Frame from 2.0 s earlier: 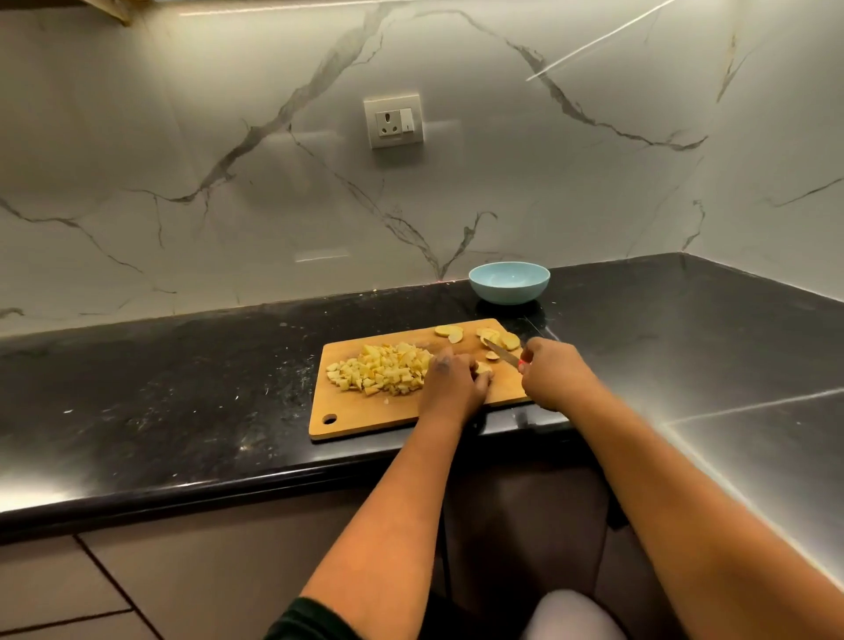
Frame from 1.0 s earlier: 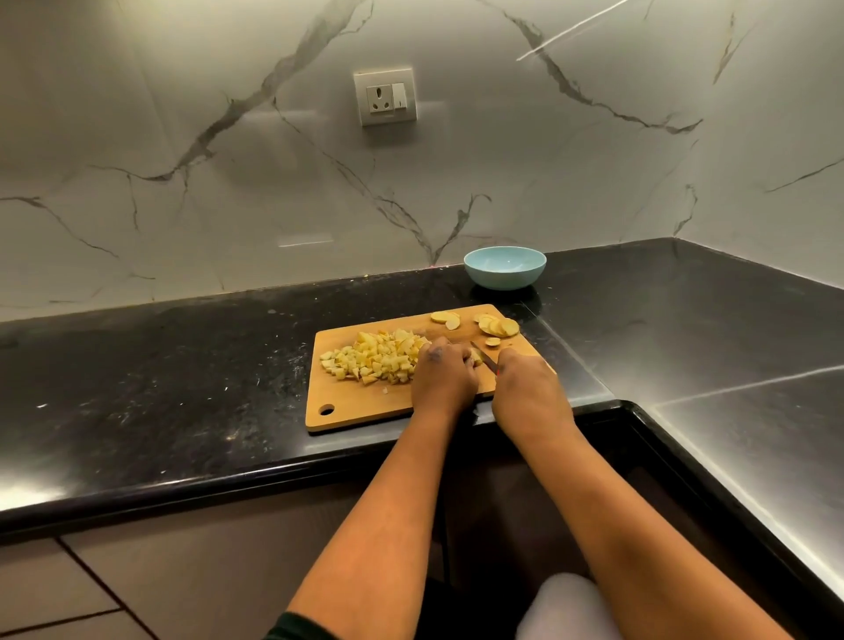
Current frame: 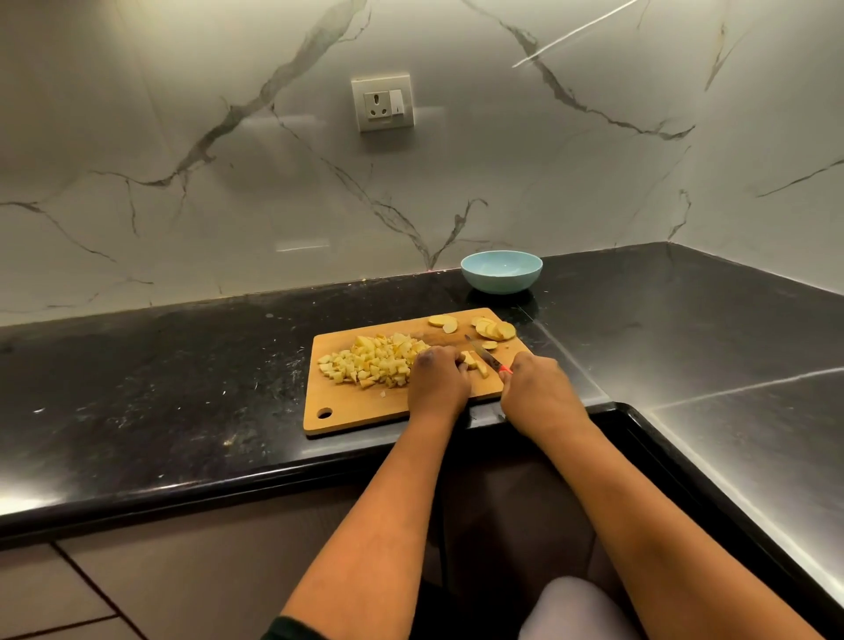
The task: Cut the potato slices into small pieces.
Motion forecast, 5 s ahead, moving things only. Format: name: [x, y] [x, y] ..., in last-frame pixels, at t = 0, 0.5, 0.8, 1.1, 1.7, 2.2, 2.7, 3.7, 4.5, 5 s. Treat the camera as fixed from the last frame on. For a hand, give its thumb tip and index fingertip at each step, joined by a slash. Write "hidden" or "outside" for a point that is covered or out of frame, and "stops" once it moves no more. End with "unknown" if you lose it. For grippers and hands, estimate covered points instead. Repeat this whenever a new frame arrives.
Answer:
small knife with red handle: [497, 366] [472, 363] [485, 373] [505, 383] [524, 341] [510, 354] [495, 370] [519, 357] [512, 373] [484, 368]
left hand: [460, 358]/[461, 355] [457, 357]/[461, 357] [462, 358]/[462, 357] [465, 364]/[464, 354] [483, 361]/[461, 344] [480, 367]/[471, 334] [471, 361]/[463, 352] [464, 361]/[458, 351] [466, 364]/[464, 366] [460, 363]/[462, 365]
right hand: [510, 376]/[513, 378] [482, 397]/[477, 389] [502, 403]/[497, 387] [529, 399]/[527, 406] [531, 346]/[540, 369] [523, 361]/[524, 371] [506, 397]/[506, 394] [532, 364]/[535, 366] [530, 379]/[515, 358] [506, 381]/[490, 377]

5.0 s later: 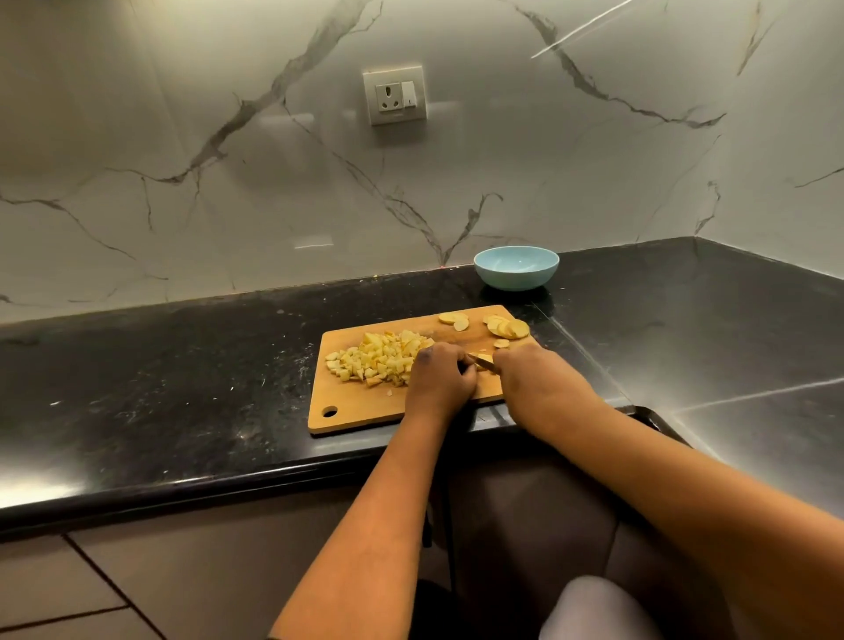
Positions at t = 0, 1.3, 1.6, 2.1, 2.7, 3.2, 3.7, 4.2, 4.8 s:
small knife with red handle: [493, 368] [544, 333] [549, 317] [540, 322] [517, 355] [506, 361] [530, 344] [509, 360] [537, 361]
small potato slice: [501, 343] hidden hidden hidden [481, 355] [482, 353] [496, 355] stops
left hand: [469, 362]/[471, 364] [491, 351]/[485, 333] [452, 324]/[442, 326] [493, 340]/[490, 336] [476, 348]/[476, 347] [478, 350]/[477, 353] [477, 345]/[467, 345] [470, 346]/[466, 350] [463, 349]/[462, 347]
right hand: [516, 382]/[500, 377] [552, 334]/[551, 327] [555, 318]/[556, 314] [545, 324]/[545, 319] [529, 364]/[519, 344] [530, 381]/[512, 360] [544, 351]/[534, 335] [524, 376]/[509, 353] [550, 361]/[542, 349]

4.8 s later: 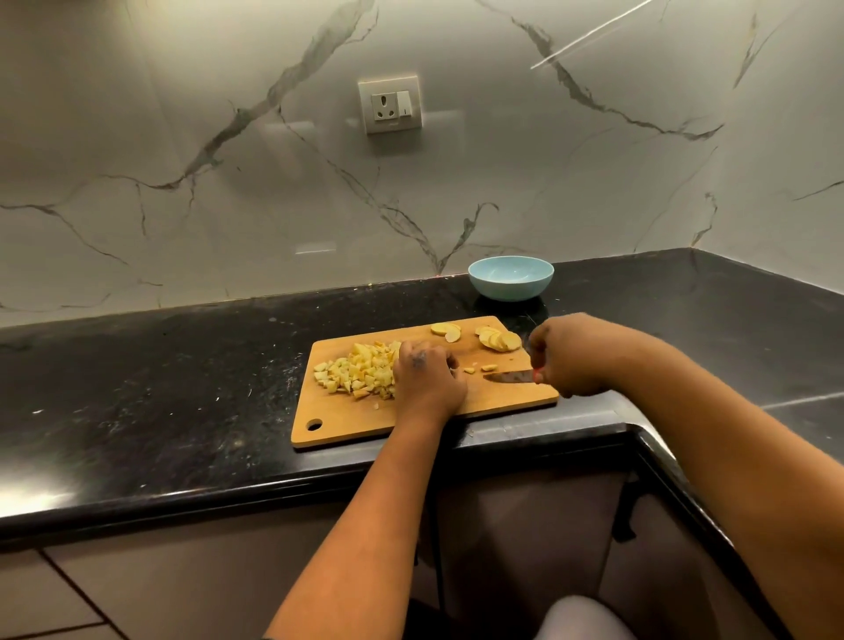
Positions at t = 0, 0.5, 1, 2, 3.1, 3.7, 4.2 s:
small knife with red handle: [526, 376] [529, 361] [523, 361] [519, 380] [552, 326] [545, 329] [540, 334]
left hand: [454, 362]/[453, 359] [438, 346]/[446, 344] [481, 356]/[472, 353] [456, 361]/[451, 360] [515, 340]/[511, 316] [498, 328]/[493, 319] [488, 331]/[486, 321]
right hand: [539, 376]/[532, 364] [545, 365]/[535, 350] [540, 366]/[530, 348] [531, 383]/[520, 363] [558, 335]/[556, 338] [550, 334]/[549, 338] [546, 340]/[545, 344]

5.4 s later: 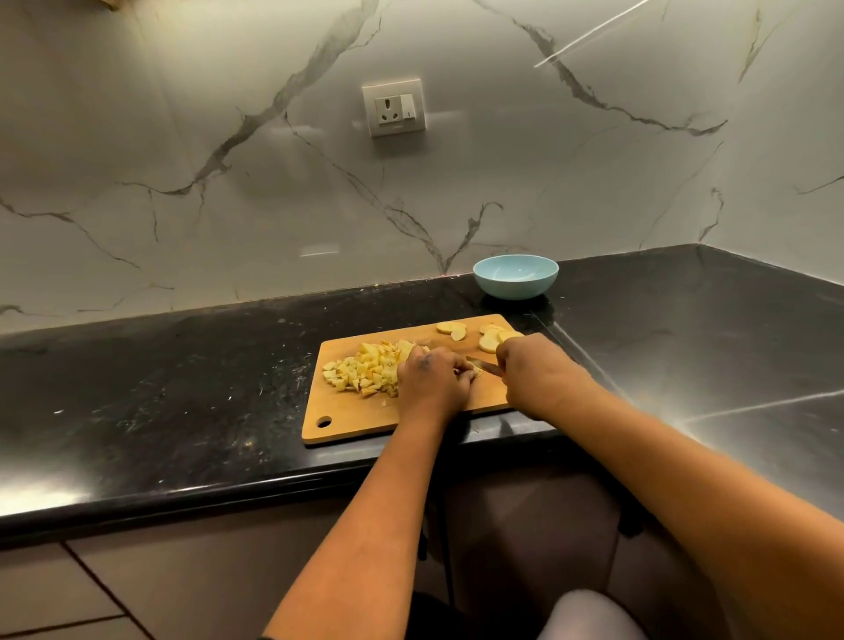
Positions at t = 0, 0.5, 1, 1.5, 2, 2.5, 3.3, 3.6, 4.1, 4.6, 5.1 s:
small knife with red handle: [498, 371] [504, 361] [514, 386] [474, 373] [531, 342] [519, 354] [517, 377] [505, 376] [530, 374] [489, 381] [527, 405]
left hand: [471, 362]/[467, 361] [463, 368]/[463, 359] [461, 368]/[462, 365] [457, 371]/[463, 379] [490, 360]/[463, 354] [473, 366]/[472, 349] [474, 361]/[466, 354] [472, 362]/[467, 358] [466, 364]/[470, 359] [464, 366]/[465, 358] [461, 361]/[457, 334]
right hand: [514, 384]/[501, 368] [518, 377]/[505, 351] [533, 401]/[520, 370] [496, 393]/[485, 388] [541, 347]/[535, 330] [532, 360]/[522, 341] [527, 384]/[525, 378] [520, 387]/[505, 380] [538, 382]/[532, 374] [508, 390]/[497, 392] [536, 412]/[534, 404]

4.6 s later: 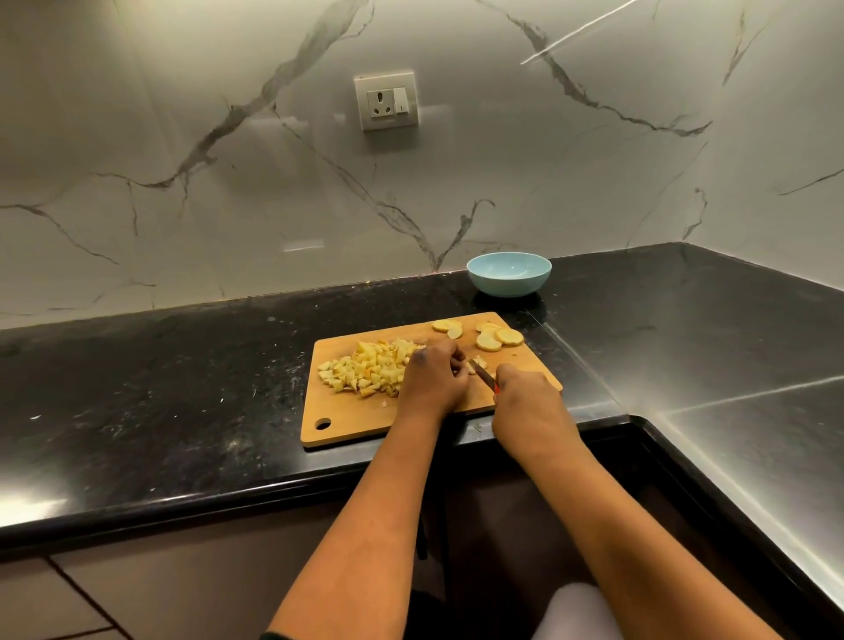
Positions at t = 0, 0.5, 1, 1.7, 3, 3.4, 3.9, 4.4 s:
small knife with red handle: [491, 381] [529, 405] [540, 340] [527, 345] [538, 332] [538, 317] [515, 391] [479, 372]
round potato slices: [509, 337] [509, 337] [509, 337] [509, 337] [469, 335] [475, 374] stops
left hand: [462, 365]/[463, 357] [460, 360]/[455, 333] [491, 358]/[483, 349] [492, 374]/[485, 366] [465, 344]/[467, 316] [466, 368]/[463, 363] [467, 384]/[476, 372] [467, 380]/[474, 379]
right hand: [510, 390]/[499, 392] [539, 412]/[535, 403] [555, 339]/[551, 348] [543, 344]/[535, 352] [550, 336]/[544, 341] [547, 328]/[546, 325] [535, 404]/[527, 398] [498, 395]/[488, 387]

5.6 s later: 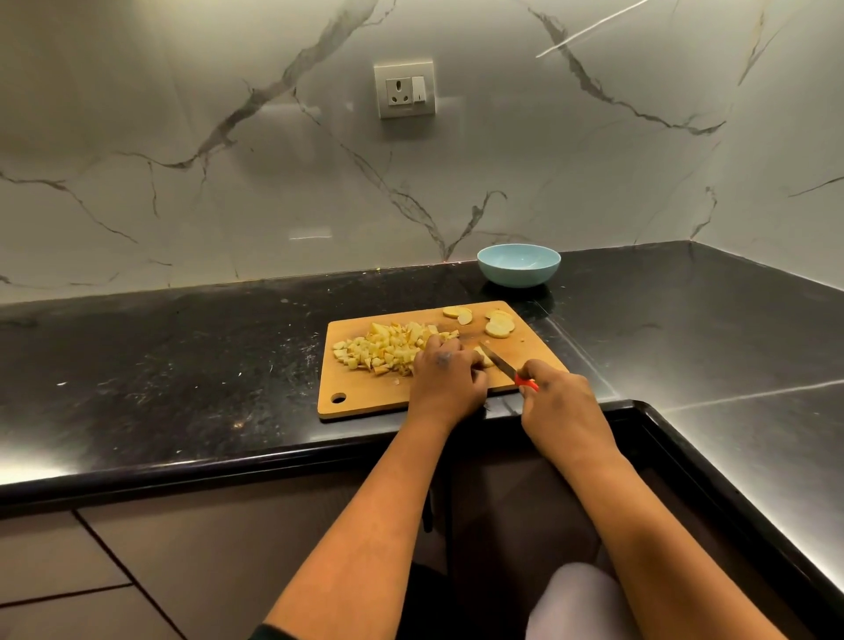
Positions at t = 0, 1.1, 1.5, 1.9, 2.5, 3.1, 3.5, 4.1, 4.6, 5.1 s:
small knife with red handle: [514, 375] [517, 374] [493, 366] [528, 377] [516, 371] [526, 344] [535, 307] [531, 324] stops
round potato slices: [481, 356] [484, 359] [484, 358] [479, 359] [478, 354] [496, 359] [499, 362] [496, 359] [489, 353] [493, 349]
left hand: [478, 365]/[478, 358] [467, 365]/[467, 341] [470, 364]/[466, 334] [473, 364]/[469, 342] [494, 362]/[471, 339] [488, 345]/[483, 332] [495, 350]/[482, 350] [509, 355]/[486, 337] [504, 357]/[481, 336] [488, 347]/[485, 338]
right hand: [526, 383]/[515, 376] [532, 385]/[522, 378] [515, 385]/[499, 384] [541, 387]/[533, 380] [520, 376]/[520, 375] [537, 354]/[529, 354] [540, 307]/[540, 309] [538, 329]/[538, 330] stops

